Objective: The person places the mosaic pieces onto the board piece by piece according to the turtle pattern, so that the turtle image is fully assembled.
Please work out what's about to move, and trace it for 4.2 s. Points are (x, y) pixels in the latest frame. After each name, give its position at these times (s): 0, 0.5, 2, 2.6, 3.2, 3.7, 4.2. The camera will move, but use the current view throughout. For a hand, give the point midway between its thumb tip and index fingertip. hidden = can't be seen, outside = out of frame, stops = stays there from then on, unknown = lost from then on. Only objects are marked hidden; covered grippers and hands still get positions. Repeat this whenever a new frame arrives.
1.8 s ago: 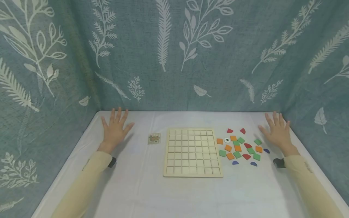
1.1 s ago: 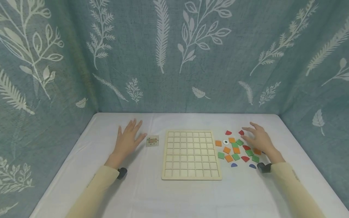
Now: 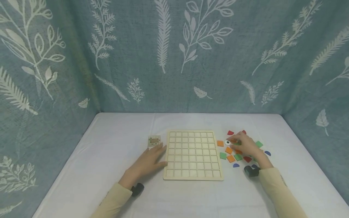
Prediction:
white round eye piece: (228, 143) (227, 142) (194, 137) (183, 137) (175, 138) stops
right hand: (220, 142) (218, 142) (187, 136) (176, 136) (168, 137) stops

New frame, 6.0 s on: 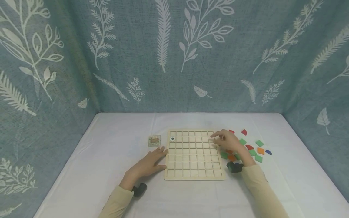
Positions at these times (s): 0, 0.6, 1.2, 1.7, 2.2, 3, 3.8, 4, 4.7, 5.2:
red quarter-circle piece: (232, 131) (232, 131) (232, 131) (230, 132) (230, 131) (220, 131) (205, 133) (202, 134) (191, 136) (184, 138)
right hand: (204, 139) (217, 137) (222, 131) (222, 132) (222, 131) (212, 131) (197, 132) (194, 133) (183, 135) (177, 138)

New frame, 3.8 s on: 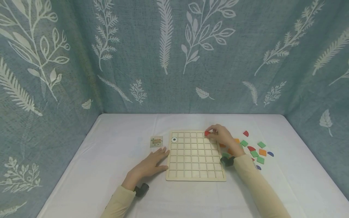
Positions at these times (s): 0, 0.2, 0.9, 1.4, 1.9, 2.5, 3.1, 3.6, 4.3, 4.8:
red quarter-circle piece: (207, 134) (203, 135) (192, 136) (186, 139) (183, 141) (183, 140) (183, 139) stops
right hand: (199, 133) (195, 134) (184, 136) (178, 138) (176, 139) (175, 141) (175, 139) (176, 138) (175, 139) (181, 139)

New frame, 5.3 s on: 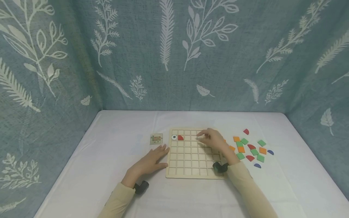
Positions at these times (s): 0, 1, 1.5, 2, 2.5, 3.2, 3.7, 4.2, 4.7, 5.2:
green square tile: (226, 154) (226, 154) (226, 154) (226, 154) (226, 155) (214, 148) (199, 146) (185, 145) (178, 143) (176, 144)
right hand: (190, 137) (208, 146) (216, 150) (220, 154) (220, 153) (209, 147) (193, 144) (181, 142) (173, 141) (170, 141)

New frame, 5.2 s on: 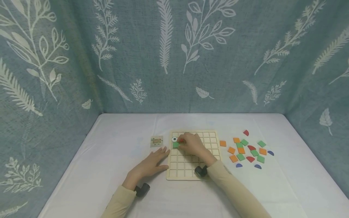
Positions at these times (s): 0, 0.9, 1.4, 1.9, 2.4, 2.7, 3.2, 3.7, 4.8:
right hand: (171, 143) (169, 144) (171, 144) (179, 143) (186, 142) (191, 143) (190, 143) (201, 141) (228, 141)

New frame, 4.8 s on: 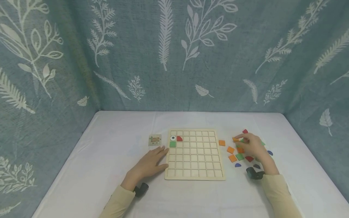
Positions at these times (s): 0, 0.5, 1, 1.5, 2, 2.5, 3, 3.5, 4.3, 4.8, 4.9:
green square tile: (243, 141) (243, 141) (244, 141) (244, 140) (237, 139) (223, 140) (208, 140) (196, 142) (183, 143) stops
right hand: (227, 140) (235, 140) (237, 141) (237, 139) (230, 139) (216, 140) (202, 139) (190, 140) (177, 140) stops

